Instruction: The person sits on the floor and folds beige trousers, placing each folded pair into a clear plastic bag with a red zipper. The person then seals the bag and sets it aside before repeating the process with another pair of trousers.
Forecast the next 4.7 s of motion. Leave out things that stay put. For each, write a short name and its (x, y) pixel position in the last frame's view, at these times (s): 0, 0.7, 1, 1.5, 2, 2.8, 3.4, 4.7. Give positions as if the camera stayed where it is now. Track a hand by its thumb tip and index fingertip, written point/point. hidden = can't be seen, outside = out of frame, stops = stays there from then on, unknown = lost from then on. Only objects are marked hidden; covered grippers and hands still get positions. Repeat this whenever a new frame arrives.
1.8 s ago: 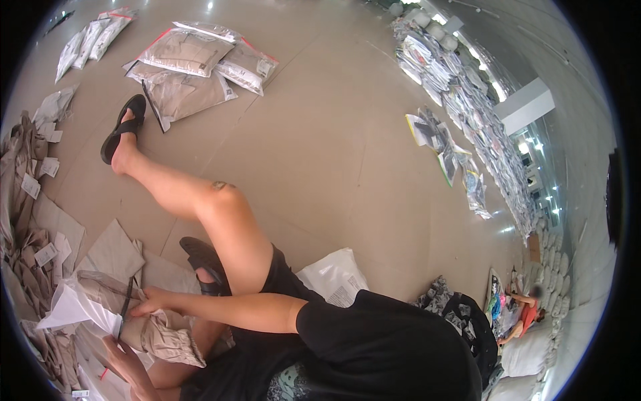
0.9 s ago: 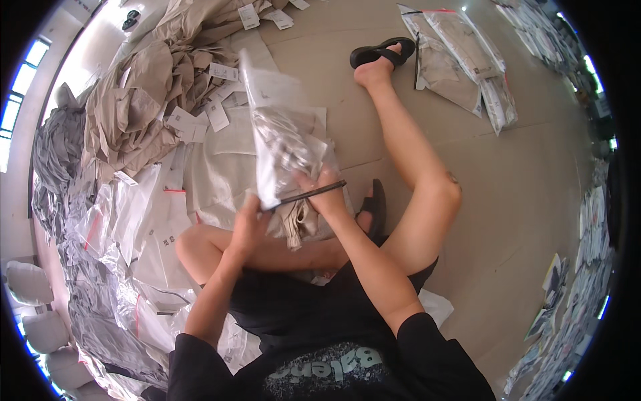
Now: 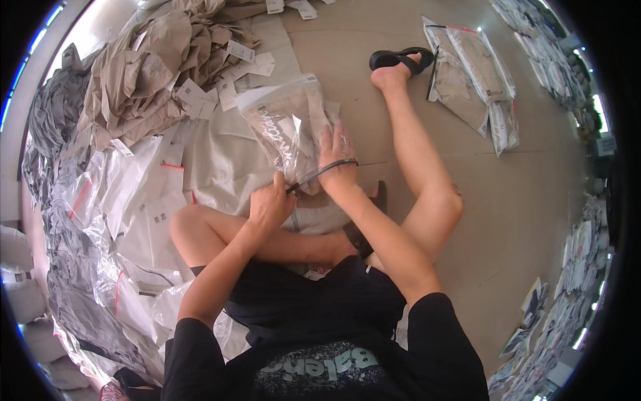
folded beige garment: (295, 135) (298, 134) (305, 133) (308, 149) (305, 150) (294, 171) (284, 196) (288, 161)
clear plastic bag with black zipper: (293, 132) (296, 132) (303, 131) (307, 145) (305, 147) (294, 174) (336, 211) (288, 161)
left hand: (289, 194)/(280, 185) (293, 191)/(288, 187) (295, 192)/(292, 186) (276, 203)/(274, 195) (263, 196)/(265, 187) (168, 123)/(171, 122) (339, 189)/(342, 186) (246, 160)/(232, 148)
right hand: (327, 151)/(329, 127) (300, 144)/(310, 118) (305, 147)/(332, 124) (303, 195)/(317, 165) (348, 187)/(345, 182) (366, 147)/(361, 141) (353, 187)/(345, 176) (293, 151)/(305, 122)

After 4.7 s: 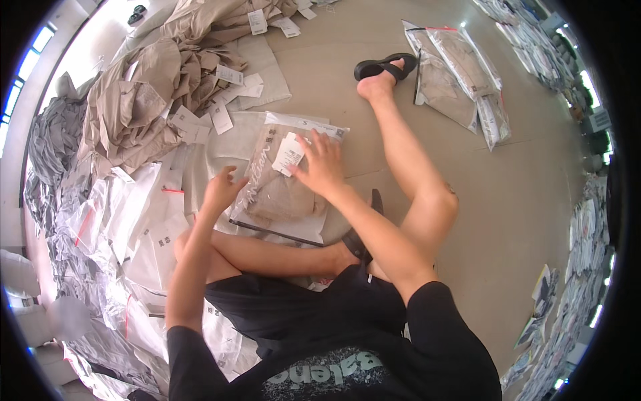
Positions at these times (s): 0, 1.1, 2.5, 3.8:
folded beige garment: (285, 178) (398, 51) (441, 42) (441, 42)
clear plastic bag with black zipper: (285, 178) (394, 55) (441, 42) (441, 42)
beige collared jacket: hidden hidden (151, 98) (301, 186)
left hand: (248, 180)/(233, 170) (168, 244)/(168, 246) (139, 156)/(126, 151) (128, 187)/(130, 169)
right hand: (291, 168)/(300, 139) (432, 45)/(413, 47) (182, 155)/(223, 106) (443, 39)/(441, 41)

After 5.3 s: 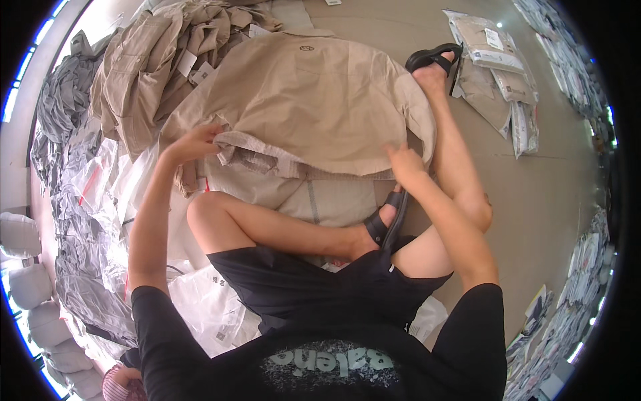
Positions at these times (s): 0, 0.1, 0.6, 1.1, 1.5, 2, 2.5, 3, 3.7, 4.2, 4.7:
beige collared jacket: (311, 108) (305, 102) (311, 117) (311, 118) (308, 120) (328, 113) (344, 116) (346, 114) (342, 114) (335, 116) (315, 128)
left hand: (218, 149)/(223, 140) (197, 139)/(201, 129) (210, 192)/(203, 177) (133, 105)/(131, 112) (150, 143)/(148, 139) (332, 54)/(321, 42) (309, 186)/(316, 172) (304, 75)/(302, 55) (283, 67)/(284, 53) (325, 117)/(313, 93) (286, 154)/(283, 152)
right hand: (397, 162)/(390, 146) (407, 147)/(398, 135) (437, 166)/(429, 158) (262, 110)/(268, 86) (251, 128)/(262, 103) (358, 104)/(332, 103) (383, 137)/(399, 124) (441, 109)/(429, 107) (315, 192)/(329, 169) (395, 120)/(403, 103) (370, 137)/(367, 120)

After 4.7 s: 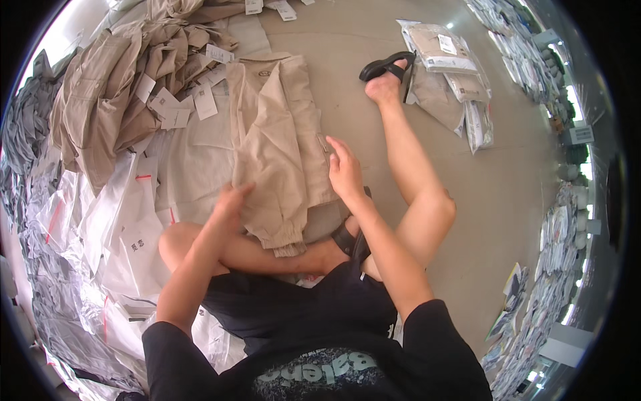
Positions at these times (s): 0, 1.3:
left hand: (251, 177)/(247, 174) (255, 182)/(258, 184)
right hand: (333, 153)/(328, 137) (316, 165)/(314, 157)

